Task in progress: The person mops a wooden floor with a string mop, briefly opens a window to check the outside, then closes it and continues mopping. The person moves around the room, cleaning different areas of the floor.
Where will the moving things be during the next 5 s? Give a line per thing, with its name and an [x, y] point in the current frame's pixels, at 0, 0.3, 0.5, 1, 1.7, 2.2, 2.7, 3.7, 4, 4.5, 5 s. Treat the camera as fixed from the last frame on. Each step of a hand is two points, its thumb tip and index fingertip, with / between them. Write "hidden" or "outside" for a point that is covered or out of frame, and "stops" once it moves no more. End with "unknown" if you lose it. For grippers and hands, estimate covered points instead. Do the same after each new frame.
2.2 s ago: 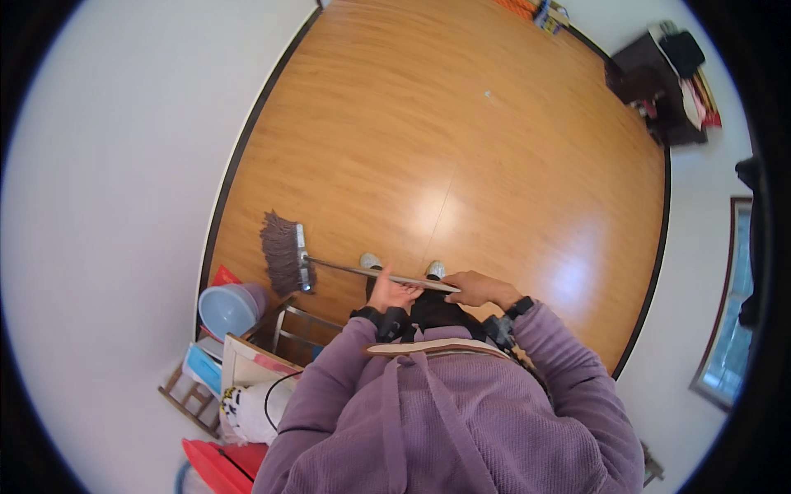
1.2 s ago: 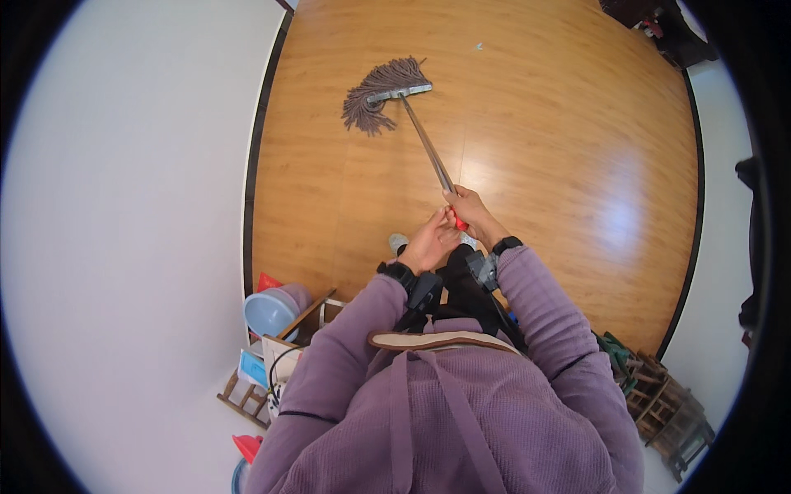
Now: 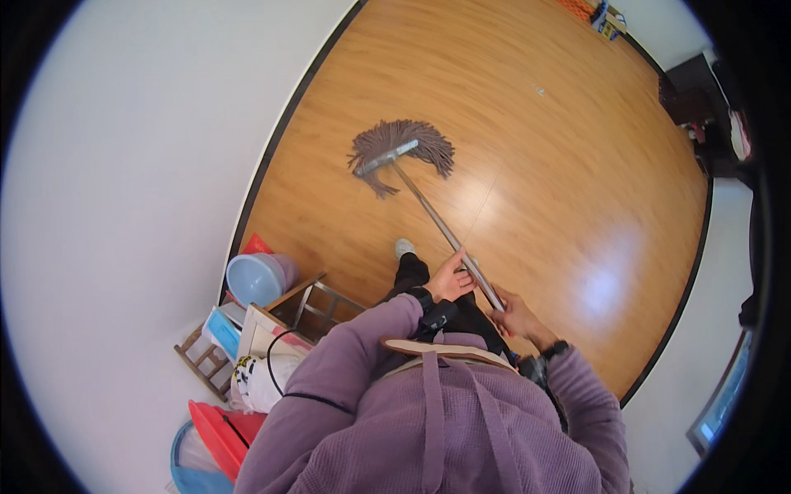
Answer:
grey string mop with red-tipped metal handle: [391, 158] [335, 118] [317, 111] [279, 185] [394, 204] [486, 205] [469, 133] [405, 65] [431, 135] [463, 225] [512, 209]
left hand: [462, 248]/[473, 259] [393, 230]/[415, 230] [368, 253]/[389, 249] [376, 236]/[396, 237] [485, 267]/[498, 290] [532, 302]/[519, 329] [488, 220]/[495, 242] [401, 135]/[394, 162] [392, 220]/[356, 246] [371, 277]/[341, 279] [437, 288]/[415, 293]
right hand: [489, 314]/[486, 286] [424, 220]/[423, 209] [395, 202]/[394, 191] [401, 257]/[389, 240] [527, 338]/[525, 316] [537, 392]/[541, 368] [504, 292]/[504, 276] [370, 179]/[370, 185] [320, 267]/[334, 269] [280, 271]/[297, 275] [376, 299]/[395, 298]

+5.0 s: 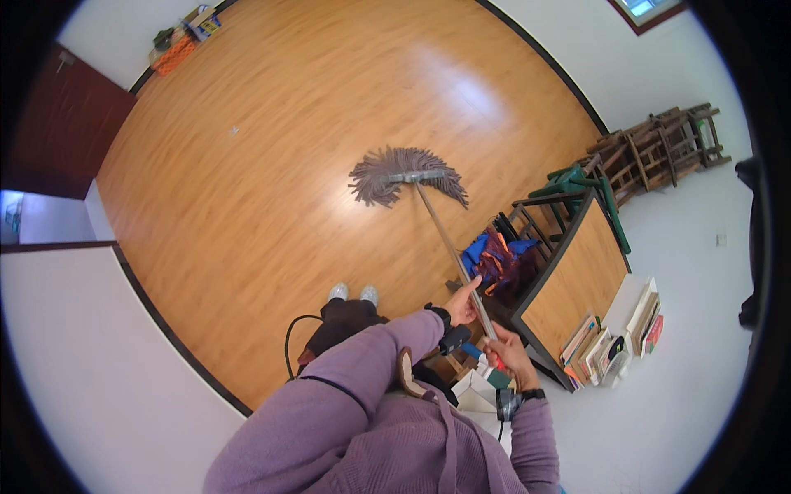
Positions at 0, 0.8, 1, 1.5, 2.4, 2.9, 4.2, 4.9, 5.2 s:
grey string mop with red-tipped metal handle: [415, 179] [248, 159] [238, 166] [328, 192] [294, 185] [276, 159] [426, 141] [316, 86] [321, 94]
left hand: [479, 275]/[478, 295] [325, 201]/[351, 209] [329, 204]/[358, 213] [467, 223]/[478, 244] [395, 185]/[416, 177] [425, 217]/[435, 209] [499, 206]/[504, 229] [363, 131]/[389, 146] [364, 123]/[384, 156]
right hand: [485, 342]/[484, 321] [376, 239]/[365, 224] [388, 243]/[377, 227] [521, 280]/[504, 257] [465, 187]/[459, 185] [427, 188]/[425, 186] [535, 271]/[524, 256] [418, 159]/[411, 155] [419, 158]/[415, 159]

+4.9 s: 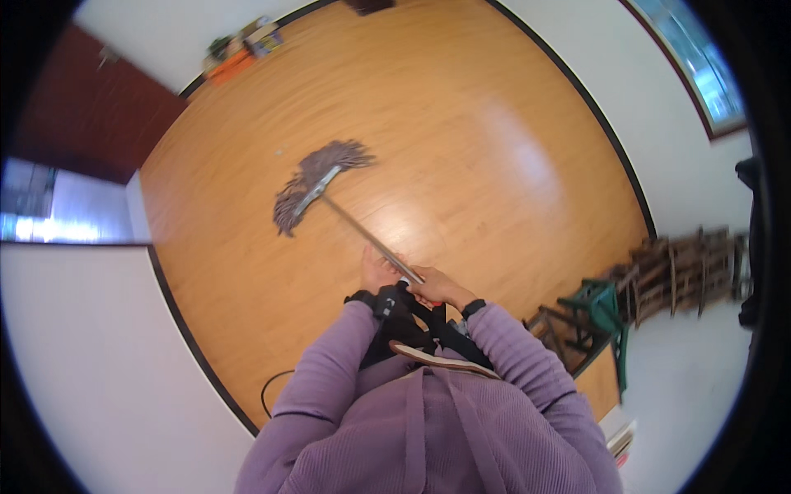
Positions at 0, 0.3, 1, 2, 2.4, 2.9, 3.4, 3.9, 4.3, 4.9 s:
grey string mop with red-tipped metal handle: [320, 190] [324, 202] [491, 264] [567, 257] [560, 285] [514, 233] [410, 137] [463, 172] [577, 199] [601, 213]
left hand: [366, 241]/[393, 252] [367, 232]/[388, 259] [464, 271]/[461, 283] [433, 273]/[433, 282] [475, 277]/[481, 271] [458, 250]/[457, 241] [443, 241]/[448, 229] [511, 268]/[518, 259] [584, 233]/[586, 228] [595, 169]/[577, 178]
right hand: [411, 290]/[406, 280] [412, 289]/[410, 284] [455, 433]/[459, 423] [496, 332]/[489, 330] [492, 285]/[473, 273] [461, 217]/[455, 220] [476, 233]/[472, 225] [537, 253]/[532, 254] [584, 268]/[563, 282] [542, 217]/[536, 216]

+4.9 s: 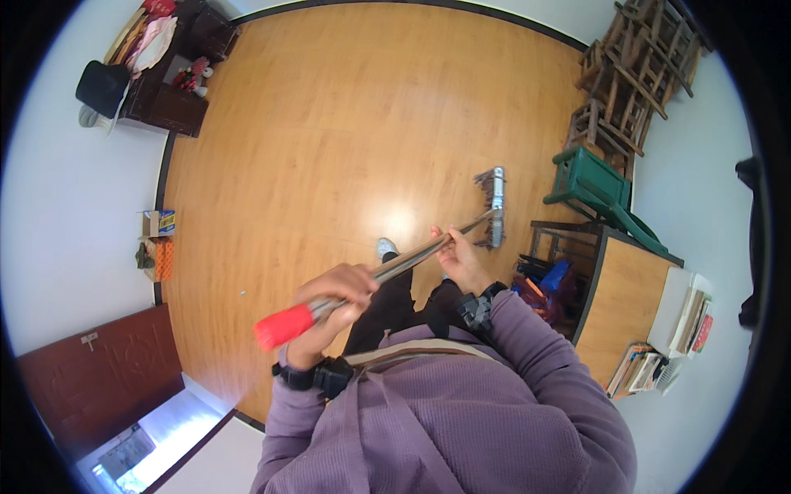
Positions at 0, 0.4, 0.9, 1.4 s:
grey string mop with red-tipped metal handle: [494, 211] [411, 192] [274, 177] [380, 100]
left hand: [355, 309]/[357, 310] [326, 267]/[318, 275] [342, 255]/[318, 239] [402, 143]/[364, 146]
right hand: [450, 226]/[444, 227] [369, 228]/[367, 230] [295, 212]/[298, 222] [365, 144]/[368, 156]

